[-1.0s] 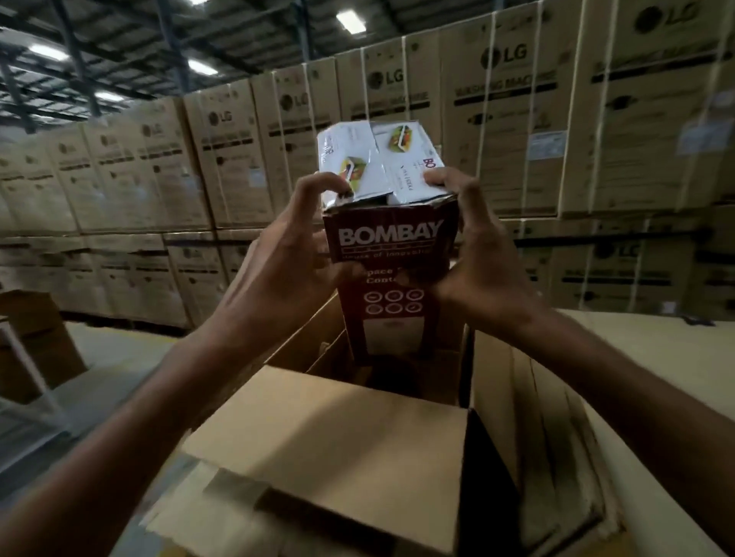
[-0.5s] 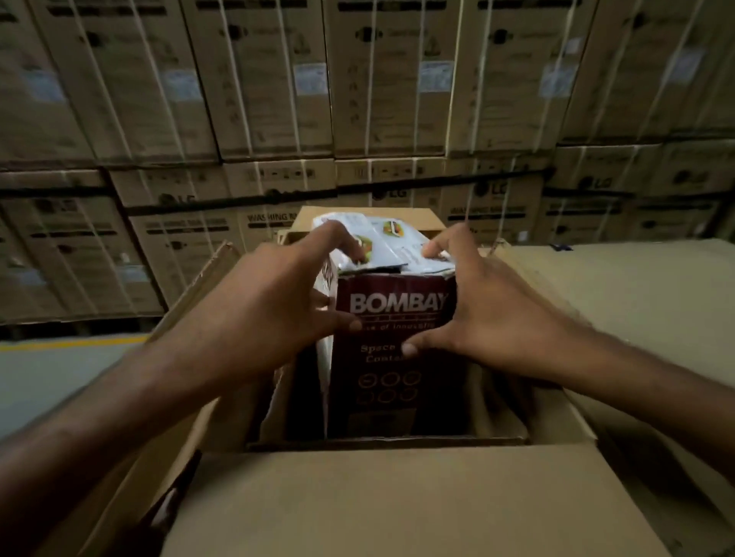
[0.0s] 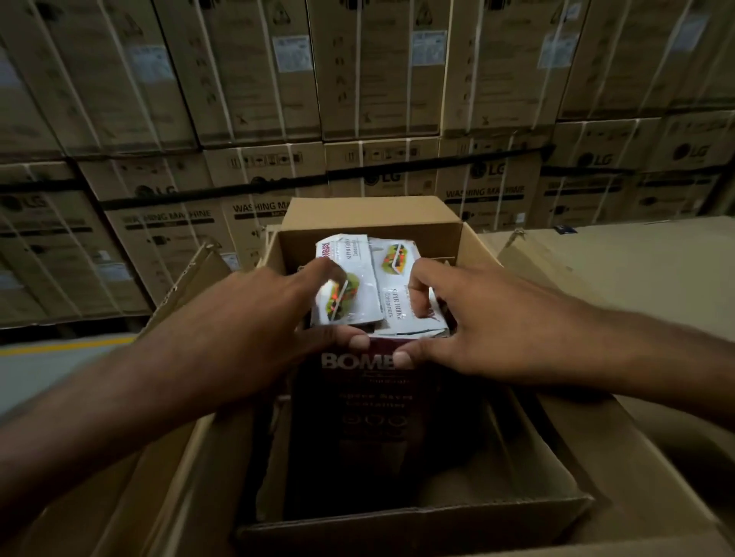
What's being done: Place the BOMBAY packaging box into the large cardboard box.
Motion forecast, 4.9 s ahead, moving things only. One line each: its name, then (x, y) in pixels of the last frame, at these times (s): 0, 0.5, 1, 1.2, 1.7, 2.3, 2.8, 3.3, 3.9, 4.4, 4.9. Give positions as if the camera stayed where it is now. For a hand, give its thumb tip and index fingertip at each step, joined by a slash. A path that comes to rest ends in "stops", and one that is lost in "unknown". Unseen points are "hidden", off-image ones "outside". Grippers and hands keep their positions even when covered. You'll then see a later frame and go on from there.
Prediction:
maroon and white BOMBAY packaging box: (370, 362) (370, 374) (378, 383) (389, 386) (406, 375) (417, 411) (397, 357) (376, 365) (386, 375) (398, 366) (404, 372)
left hand: (369, 345)/(360, 271) (368, 314)/(340, 301) (287, 301)/(280, 245) (355, 309)/(363, 287) (389, 315)/(372, 311) (355, 398)/(365, 393) (362, 304)/(366, 296) (328, 366)/(389, 268) (341, 268)/(348, 260) (351, 276)/(347, 273) (351, 279)/(348, 262)
right hand: (392, 369)/(425, 311) (395, 352)/(427, 304) (386, 272)/(376, 240) (454, 241)/(430, 236) (455, 273)/(421, 268) (452, 329)/(453, 344) (407, 304)/(381, 297) (400, 295)/(368, 236) (408, 291)/(380, 243) (427, 297)/(422, 240) (429, 303)/(441, 288)

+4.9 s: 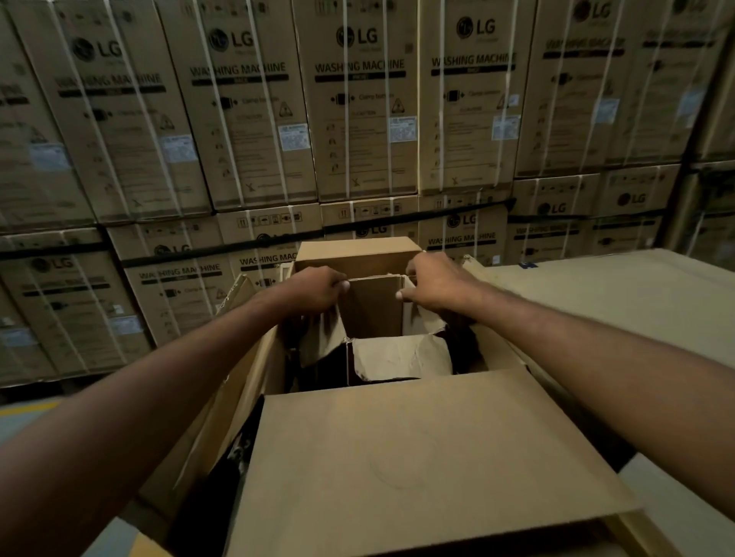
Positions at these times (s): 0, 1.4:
maroon and white BOMBAY packaging box: (381, 331) (511, 434)
left hand: (347, 282)/(345, 275) outside
right hand: (397, 294)/(405, 285) outside

